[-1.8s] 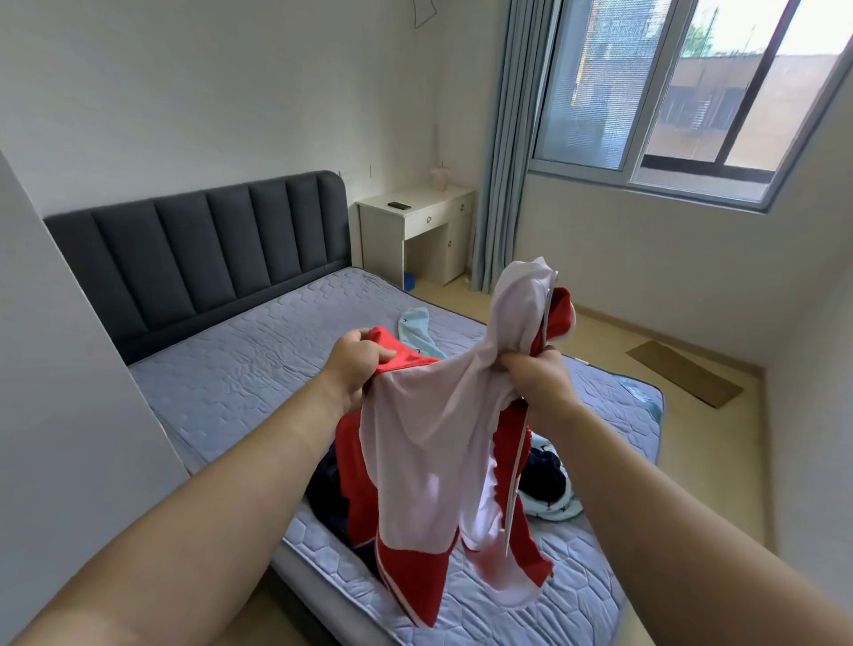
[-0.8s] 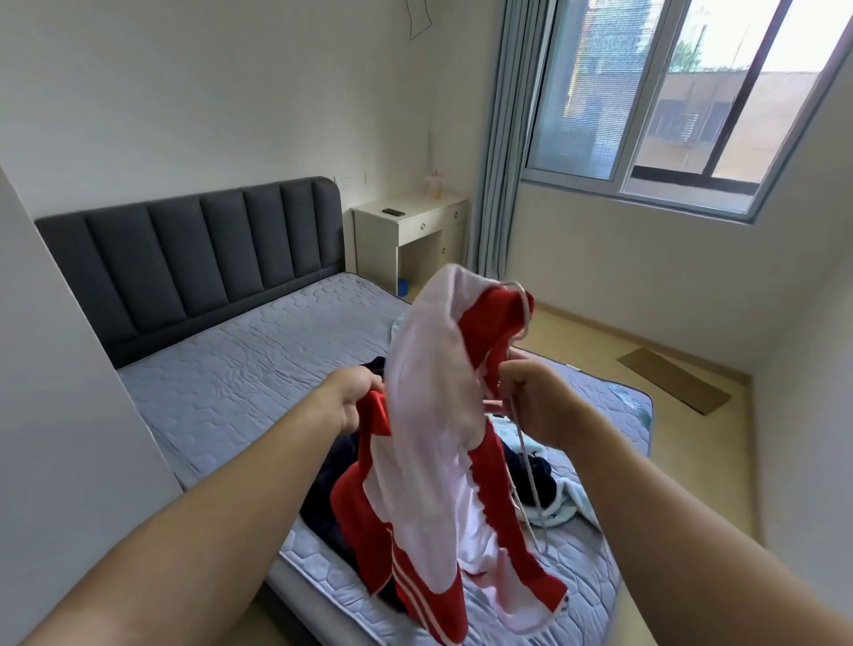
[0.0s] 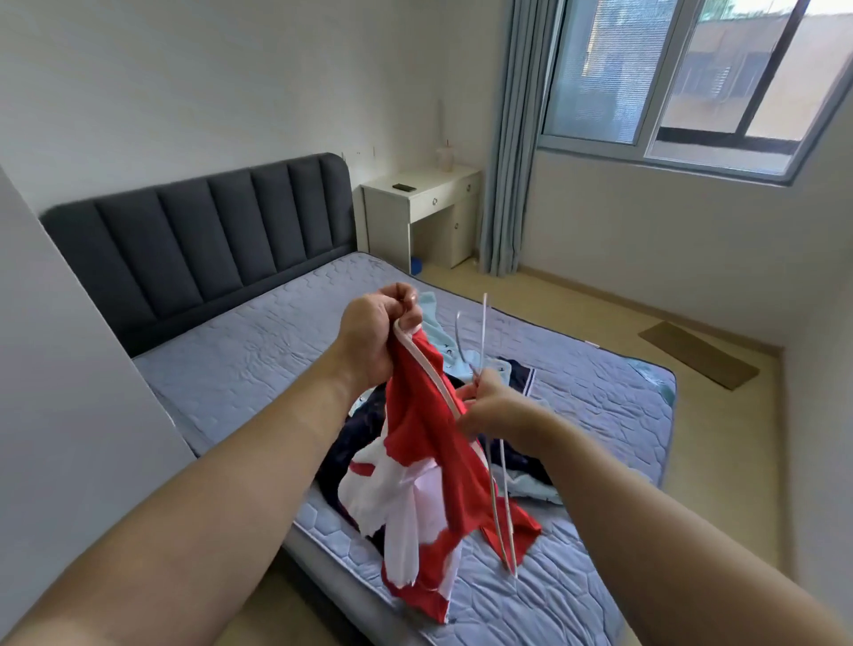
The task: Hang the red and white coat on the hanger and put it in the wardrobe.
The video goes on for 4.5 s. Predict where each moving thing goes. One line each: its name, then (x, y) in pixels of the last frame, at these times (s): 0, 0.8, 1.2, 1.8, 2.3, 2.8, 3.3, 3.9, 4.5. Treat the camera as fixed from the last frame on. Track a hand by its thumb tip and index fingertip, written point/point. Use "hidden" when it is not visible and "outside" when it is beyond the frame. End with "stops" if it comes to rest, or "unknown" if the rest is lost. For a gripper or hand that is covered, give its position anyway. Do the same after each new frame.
red and white zip jacket: (426, 473) (423, 464) (422, 468) (416, 447) (451, 459) (449, 478) (377, 526) (395, 486) (404, 495)
white wire hanger: (493, 433) (485, 379) (478, 390) (484, 406) (491, 352) (530, 391) (458, 433) (441, 450) (438, 440)
left hand: (403, 328)/(412, 308) (417, 318)/(399, 321) (431, 371)/(434, 350) (364, 329)/(380, 318) (438, 364)/(434, 372) (432, 338)/(432, 357) (342, 362)/(349, 382) (401, 346)/(411, 374) (415, 361)/(420, 358)
right hand: (461, 433)/(467, 393) (471, 341)/(466, 327) (453, 350)/(462, 332) (458, 370)/(468, 360) (450, 313)/(469, 306) (488, 350)/(507, 348) (444, 387)/(465, 426) (437, 376)/(435, 380) (407, 334)/(416, 387)

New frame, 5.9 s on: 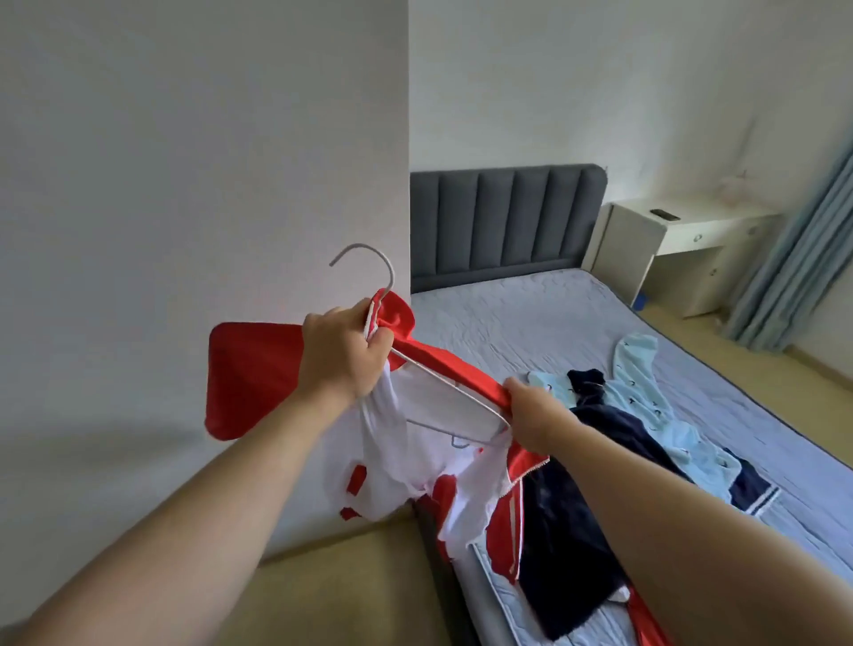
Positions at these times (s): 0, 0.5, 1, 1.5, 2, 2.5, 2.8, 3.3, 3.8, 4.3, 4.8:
red and white zip jacket: (393, 433) outside hidden hidden hidden hidden hidden hidden hidden hidden hidden
white wire hanger: (407, 373) (152, 548) hidden hidden hidden hidden hidden hidden hidden hidden hidden
left hand: (375, 328)/(367, 341) (35, 505)/(12, 572) unknown
right hand: (507, 410)/(510, 404) (372, 528)/(360, 488) outside unknown

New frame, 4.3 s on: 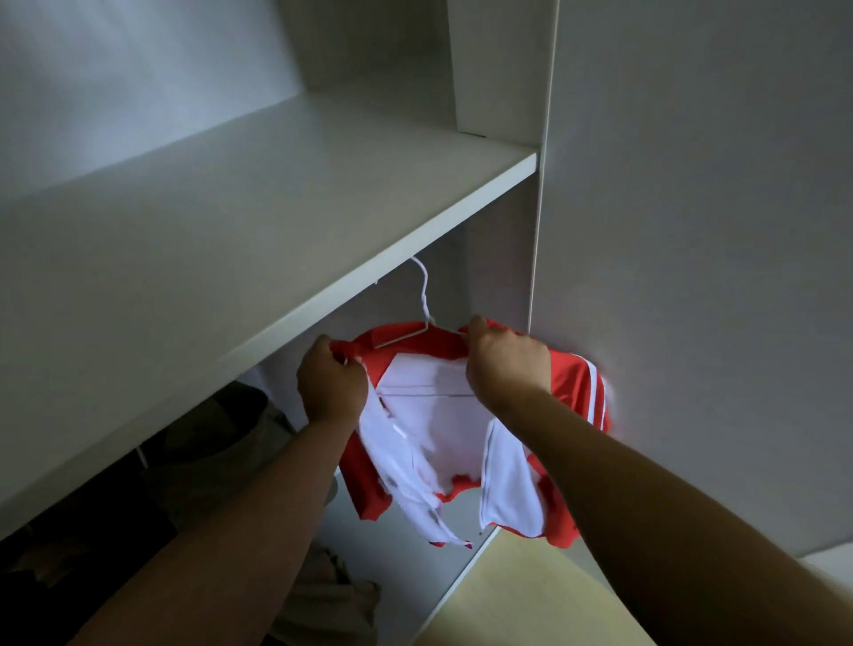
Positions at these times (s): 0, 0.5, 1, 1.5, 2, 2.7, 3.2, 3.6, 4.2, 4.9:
red and white zip jacket: (446, 426) (425, 416) (438, 410) (432, 405) (404, 445) (388, 439) (374, 427) (362, 428) (357, 379) (379, 367)
white wire hanger: (429, 329) (417, 320) (407, 289) (374, 288) (351, 323) (319, 313) (308, 320) (306, 329) hidden hidden
left hand: (351, 356)/(352, 354) (322, 354)/(332, 342) (375, 327)/(358, 301) (353, 339)/(325, 304) (302, 361)/(305, 379) (282, 348)/(294, 359) (284, 352)/(295, 374) (293, 370)/(291, 358) (355, 449)/(360, 439) (356, 460)/(360, 460)
right hand: (486, 343)/(478, 335) (466, 335)/(464, 323) (459, 313)/(453, 309) (424, 302)/(417, 286) (403, 317)/(402, 297) (372, 310)/(363, 289) (362, 315)/(354, 303) (338, 354)/(341, 320) (390, 472)/(396, 473) (409, 478)/(408, 477)

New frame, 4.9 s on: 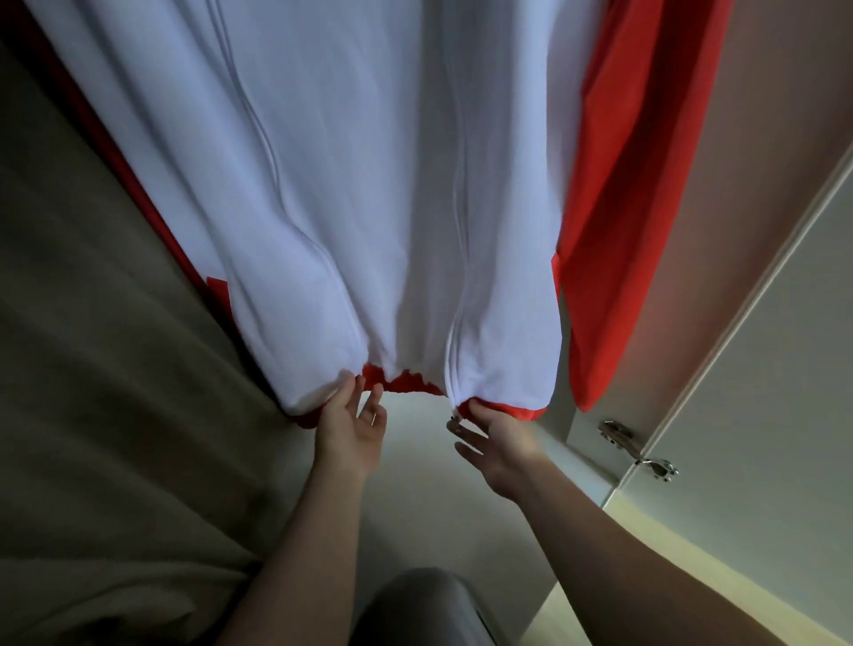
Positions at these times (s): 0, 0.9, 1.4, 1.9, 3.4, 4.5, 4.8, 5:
red and white zip jacket: (407, 173) (412, 233) (432, 277) (434, 277) (446, 283) (433, 309) (427, 273) (414, 252)
left hand: (354, 371)/(362, 374) (422, 411)/(416, 413) (450, 415)/(447, 429) (466, 418)/(469, 432) (474, 402)/(468, 405) (459, 407)/(456, 402) (447, 406)/(445, 416) (454, 404)/(424, 434)
right hand: (462, 407)/(458, 407) (469, 428)/(470, 418) (488, 415)/(482, 426) (490, 411)/(484, 419) (480, 394)/(473, 407) (471, 403)/(475, 435) (465, 355)/(472, 400) (462, 372)/(473, 410)

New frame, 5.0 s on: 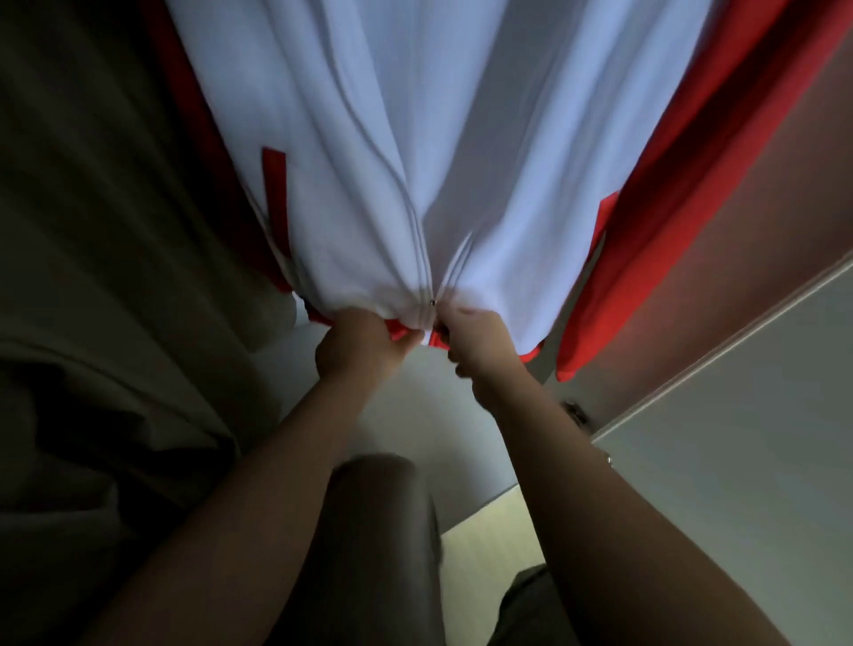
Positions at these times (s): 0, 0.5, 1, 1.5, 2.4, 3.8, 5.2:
red and white zip jacket: (440, 153) (439, 73) outside outside outside outside outside
left hand: (426, 326)/(390, 346) (429, 301)/(406, 307) (461, 218)/(436, 235) (452, 140)/(435, 175) outside unknown
right hand: (444, 295)/(439, 332) (437, 252)/(442, 282) (451, 183)/(444, 200) (474, 8)/(462, 42) outside unknown

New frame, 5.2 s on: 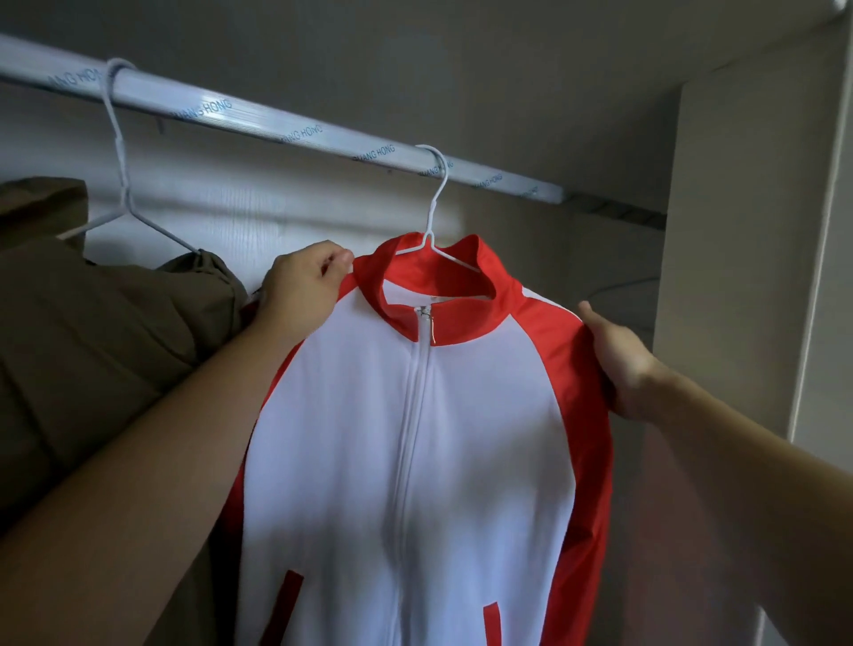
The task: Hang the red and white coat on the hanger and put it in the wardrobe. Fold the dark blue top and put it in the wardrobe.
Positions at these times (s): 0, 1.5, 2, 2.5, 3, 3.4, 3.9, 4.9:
red and white zip jacket: (413, 459) (432, 461) (438, 472) (364, 492) (395, 437) (395, 437) hidden hidden
white wire hanger: (429, 242) (429, 242) (422, 210) (312, 178) (327, 170) hidden hidden hidden
left hand: (340, 254)/(342, 269) (259, 321)/(267, 324) (422, 182)/(418, 226) (305, 174)/(307, 184) (626, 261)/(613, 278) outside unknown
right hand: (568, 303)/(549, 338) (596, 319)/(602, 355) (527, 305)/(537, 343) (417, 289)/(428, 327) (723, 199)/(681, 253) outside unknown

